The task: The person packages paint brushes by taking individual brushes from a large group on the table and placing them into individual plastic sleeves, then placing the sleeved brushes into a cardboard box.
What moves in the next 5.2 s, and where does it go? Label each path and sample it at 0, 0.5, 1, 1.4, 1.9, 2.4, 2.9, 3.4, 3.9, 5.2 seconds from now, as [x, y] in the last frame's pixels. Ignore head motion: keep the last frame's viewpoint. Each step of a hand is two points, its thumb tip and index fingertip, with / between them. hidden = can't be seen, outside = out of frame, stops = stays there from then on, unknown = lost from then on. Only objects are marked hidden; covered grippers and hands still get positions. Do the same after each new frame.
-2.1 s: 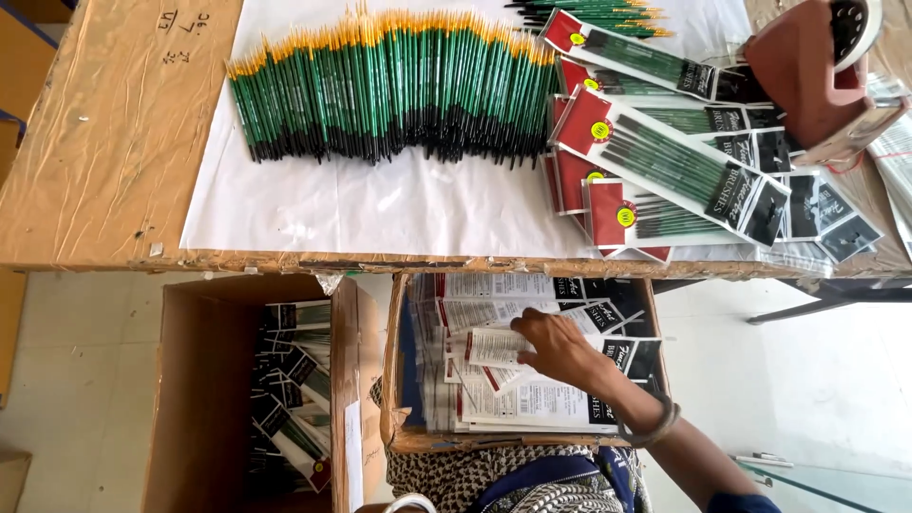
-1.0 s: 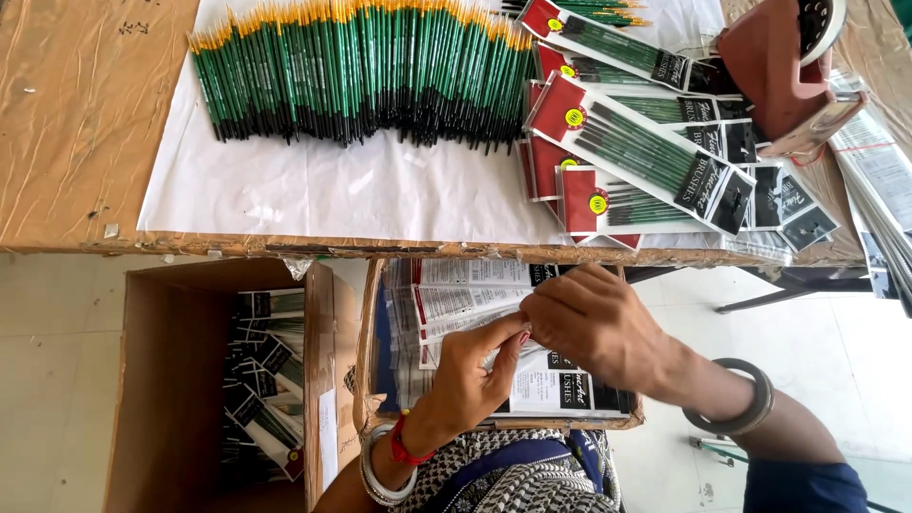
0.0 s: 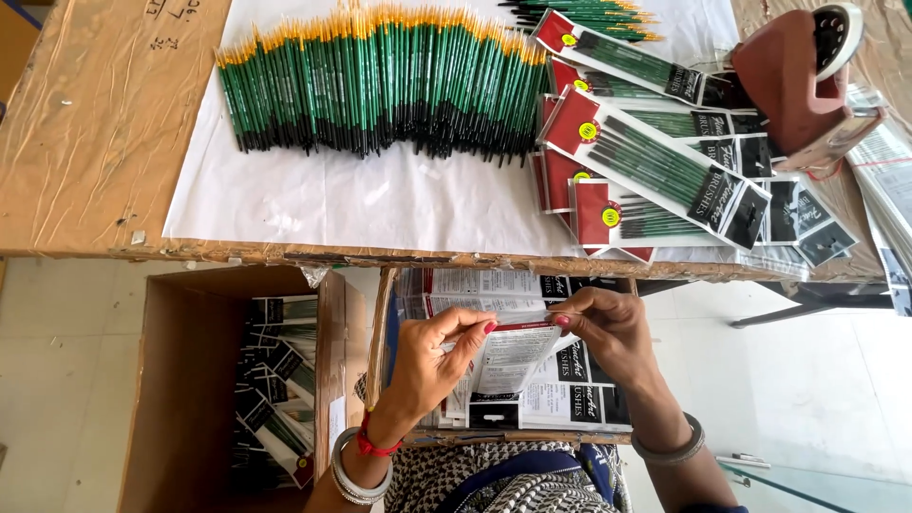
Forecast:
packet of green paint brushes: [513, 363] [510, 373] [508, 368] [728, 393] [638, 154] stops
packet of green paint brushes: hidden hidden hidden [522, 339] [533, 345] [512, 359] [525, 348] [517, 356] [520, 348] [511, 355]
left hand: [487, 327]/[492, 319] [474, 339]/[488, 335] [483, 327]/[481, 312] [441, 319]/[449, 314] [458, 360]/[452, 345] [470, 369]/[448, 327] [509, 326]/[518, 313] [520, 347]/[533, 320] [503, 333]/[516, 305] [494, 341]/[498, 327]
right hand: [561, 317]/[559, 315] [561, 328]/[550, 331] [552, 322]/[559, 310] [650, 362]/[616, 322] [501, 374]/[486, 342] [533, 352]/[530, 346] [584, 326]/[601, 311] [531, 328]/[531, 310] [618, 324]/[610, 292] [550, 333]/[555, 325]

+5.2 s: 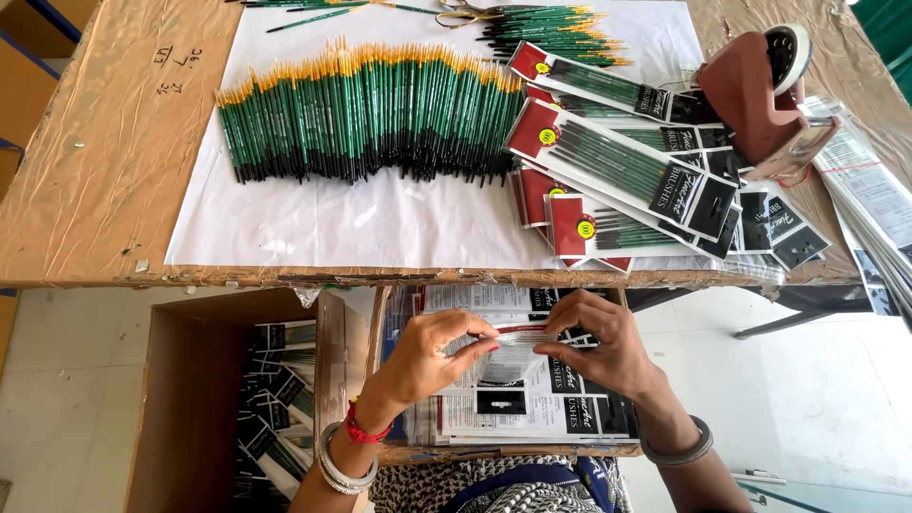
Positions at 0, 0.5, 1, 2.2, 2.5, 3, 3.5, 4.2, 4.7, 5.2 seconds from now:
packet of green paint brushes: [510, 365] [568, 376] [671, 163] [671, 163] [671, 163] [671, 163] [671, 163] [671, 163] [671, 163] hidden
packet of green paint brushes: hidden [496, 334] [496, 334] [512, 355] [508, 359] [524, 374] [499, 363] [501, 343] [510, 331] hidden
left hand: [492, 350]/[494, 336] [438, 331]/[447, 319] [414, 337]/[420, 323] [503, 318]/[512, 311] [507, 324]/[516, 302] [518, 339]/[530, 316] [477, 316]/[486, 303] [463, 299]/[475, 295] [475, 304]/[479, 284] [430, 372]/[439, 360]
right hand: [547, 341]/[551, 334] [582, 387]/[560, 357] [529, 351]/[517, 320] [539, 356]/[545, 318] [526, 329]/[517, 304] [706, 253]/[699, 254] [541, 307]/[539, 301] [537, 281]/[530, 283] [535, 321]/[537, 298] unknown

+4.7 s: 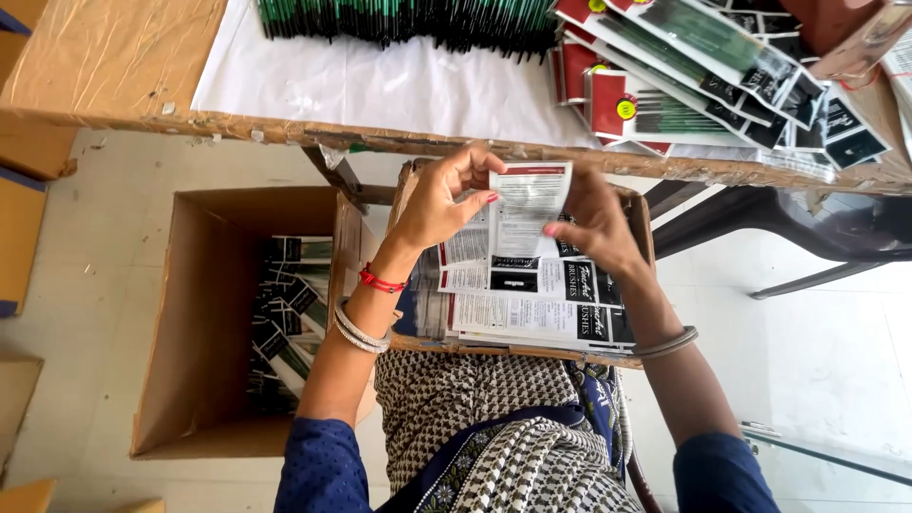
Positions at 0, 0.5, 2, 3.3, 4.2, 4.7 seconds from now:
packet of green paint brushes: [524, 221] hidden [704, 61] [704, 61] [704, 61] hidden
packet of green paint brushes: hidden [520, 252] [523, 302] [525, 310] [531, 295] [668, 58]
left hand: [492, 194]/[498, 170] [441, 289]/[449, 278] [531, 226]/[543, 210] [501, 250]/[511, 241] [496, 251]/[502, 228] [426, 289]/[443, 277]

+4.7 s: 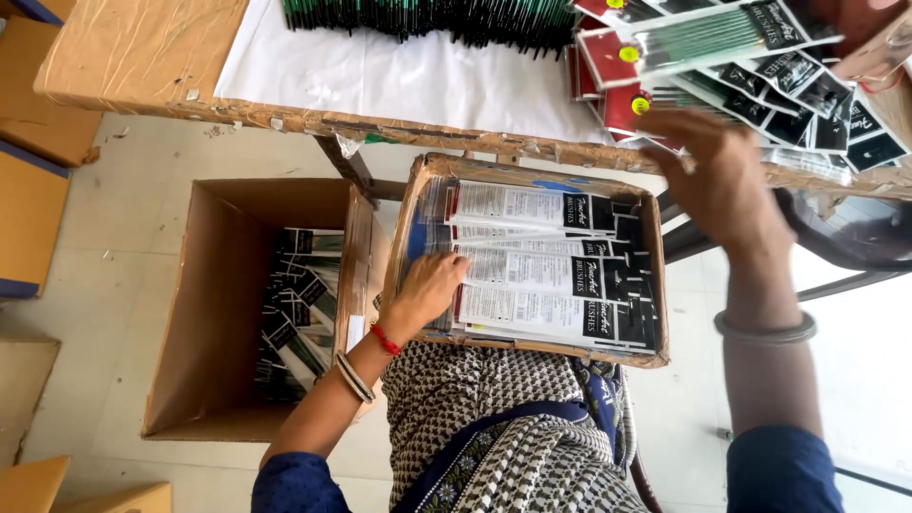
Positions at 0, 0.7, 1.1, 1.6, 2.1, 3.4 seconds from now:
packet of green paint brushes: [539, 271] [522, 263] [524, 273] [539, 279] [527, 271] [645, 226]
left hand: [441, 273]/[458, 263] [501, 190]/[509, 170] [524, 195]/[535, 181] [533, 227]/[550, 205] [516, 197]/[526, 184] [492, 228]/[497, 217]
right hand: [636, 155]/[625, 141] [525, 257]/[519, 237] [551, 192]/[555, 172] [670, 173]/[660, 168] [577, 204]/[573, 197] [659, 235]/[650, 212]

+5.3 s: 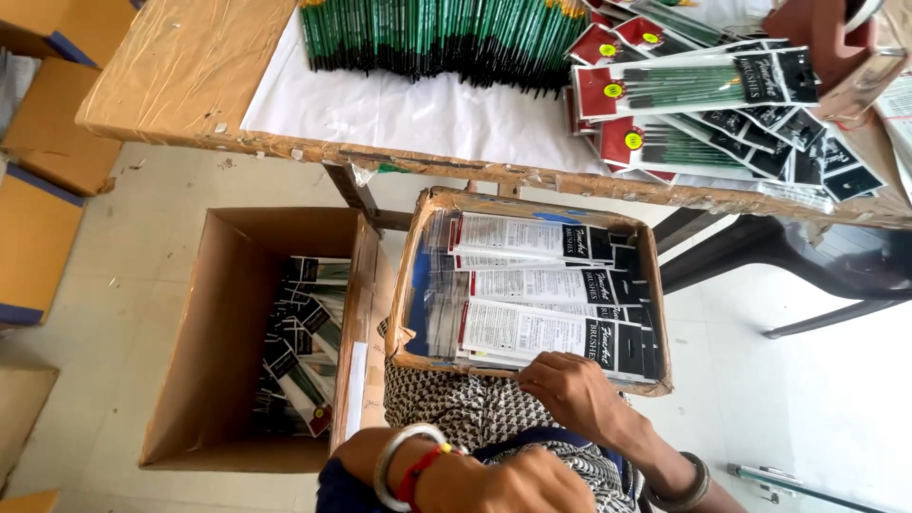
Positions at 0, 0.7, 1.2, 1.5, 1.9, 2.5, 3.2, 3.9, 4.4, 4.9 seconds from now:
packet of green paint brushes: [549, 335] [549, 335] [553, 299] [558, 263] [545, 272] [548, 286] [543, 289] [542, 294] [565, 278] [724, 89]
packet of green paint brushes: hidden hidden hidden [577, 328] [577, 328] [577, 328] [577, 328] [577, 328] [577, 328] [560, 310]
right hand: [530, 387]/[524, 377] [557, 343]/[557, 317] [545, 297]/[555, 264] [559, 277]/[563, 260] [591, 235]/[614, 214] [563, 188]/[562, 178] [588, 224]/[583, 220] [589, 226]/[580, 224] [585, 278]/[582, 270] [549, 288]/[547, 261]

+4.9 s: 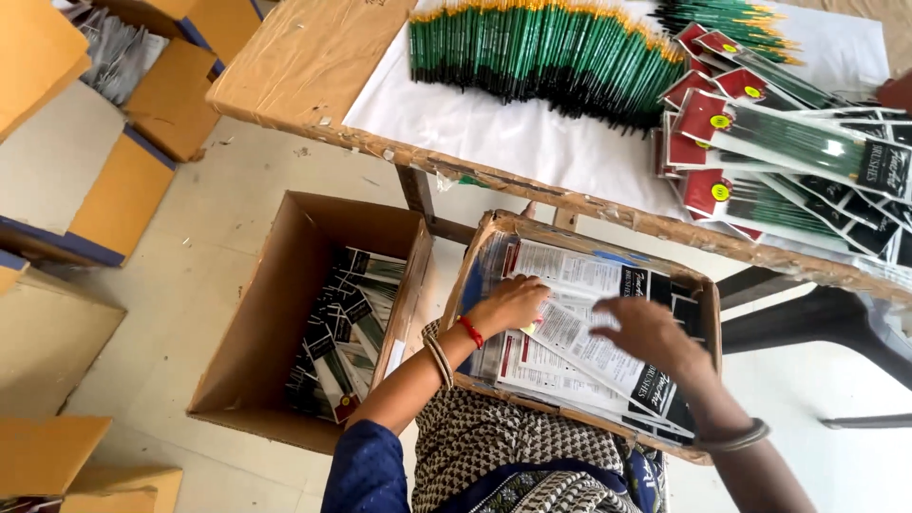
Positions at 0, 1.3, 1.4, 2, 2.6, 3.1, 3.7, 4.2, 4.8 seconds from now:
packet of green paint brushes: [598, 353] [592, 337] [594, 338] [627, 362] [621, 362] [614, 360] [599, 365] [589, 357] [586, 356]
left hand: [535, 317]/[542, 301] [579, 281]/[594, 278] [589, 286]/[608, 278] [632, 330]/[650, 320] [636, 326]/[653, 309] [611, 321]/[637, 298] [599, 313]/[607, 309] [574, 299]/[588, 295] [566, 301]/[579, 302]
right hand: [594, 327]/[596, 301] [603, 336]/[625, 304] [645, 311]/[687, 281] [640, 313]/[638, 289] [644, 325]/[640, 292] [845, 285]/[846, 284] [672, 328]/[667, 321] [649, 313]/[649, 308] [659, 319]/[640, 311]

